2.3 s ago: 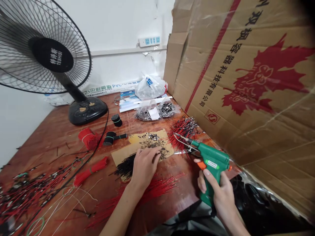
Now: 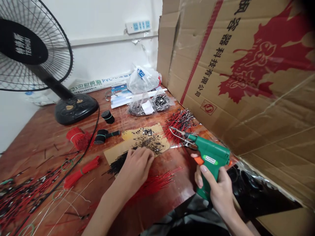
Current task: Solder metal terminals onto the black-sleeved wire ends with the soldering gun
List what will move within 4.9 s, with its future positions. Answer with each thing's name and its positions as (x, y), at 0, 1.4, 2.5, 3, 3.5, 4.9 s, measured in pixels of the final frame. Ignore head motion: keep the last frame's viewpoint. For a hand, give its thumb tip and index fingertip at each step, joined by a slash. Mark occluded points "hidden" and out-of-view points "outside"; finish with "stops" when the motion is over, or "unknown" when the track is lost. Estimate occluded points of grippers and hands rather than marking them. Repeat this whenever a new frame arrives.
left hand: (153, 157)/(153, 161) (147, 153)/(151, 150) (151, 150)/(156, 146) (156, 151)/(155, 152) (157, 152)/(156, 152) (158, 153)/(158, 153)
right hand: (202, 164)/(201, 166) (201, 165)/(197, 156) (202, 164)/(197, 157) (202, 165)/(197, 160) (205, 170)/(199, 168) (206, 170)/(200, 167)

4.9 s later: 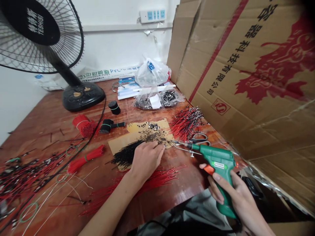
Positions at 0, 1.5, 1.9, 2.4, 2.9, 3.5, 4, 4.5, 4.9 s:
green soldering gun: (219, 164) (214, 162) (214, 164) (214, 164) (214, 164) (213, 165) stops
right hand: (213, 171)/(206, 167) (209, 170)/(203, 163) (209, 172)/(204, 166) (209, 173)/(204, 168) (209, 171)/(204, 167) (207, 173)/(204, 172) (207, 173)/(202, 169) (208, 174)/(203, 172) (207, 173)/(204, 175)

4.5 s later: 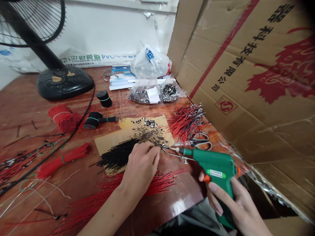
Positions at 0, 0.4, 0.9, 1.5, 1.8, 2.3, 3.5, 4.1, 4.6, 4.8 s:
green soldering gun: (216, 171) (216, 172) (217, 172) (221, 170) (219, 163) (220, 163) (220, 163) (219, 163) (219, 164) (219, 166)
left hand: (157, 151)/(160, 152) (158, 151)/(160, 152) (157, 150)/(160, 151) (158, 150)/(160, 151) (156, 151)/(161, 151) (152, 160)/(155, 161) (155, 153)/(158, 154) (159, 156)/(161, 158) (157, 154)/(159, 152) (157, 153)/(160, 150)
right hand: (211, 181)/(205, 177) (211, 181)/(206, 181) (213, 181)/(206, 176) (215, 178)/(208, 172) (212, 171)/(205, 164) (212, 171)/(207, 167) (212, 171)/(209, 171) (212, 172)/(207, 166) (213, 175)/(205, 167) (214, 175)/(206, 167)

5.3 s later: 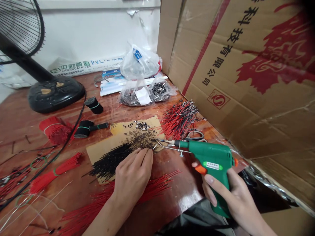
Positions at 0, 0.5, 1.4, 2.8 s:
right hand: (207, 174)/(201, 165) (206, 177)/(203, 179) (206, 176)/(199, 172) (205, 175)/(202, 177)

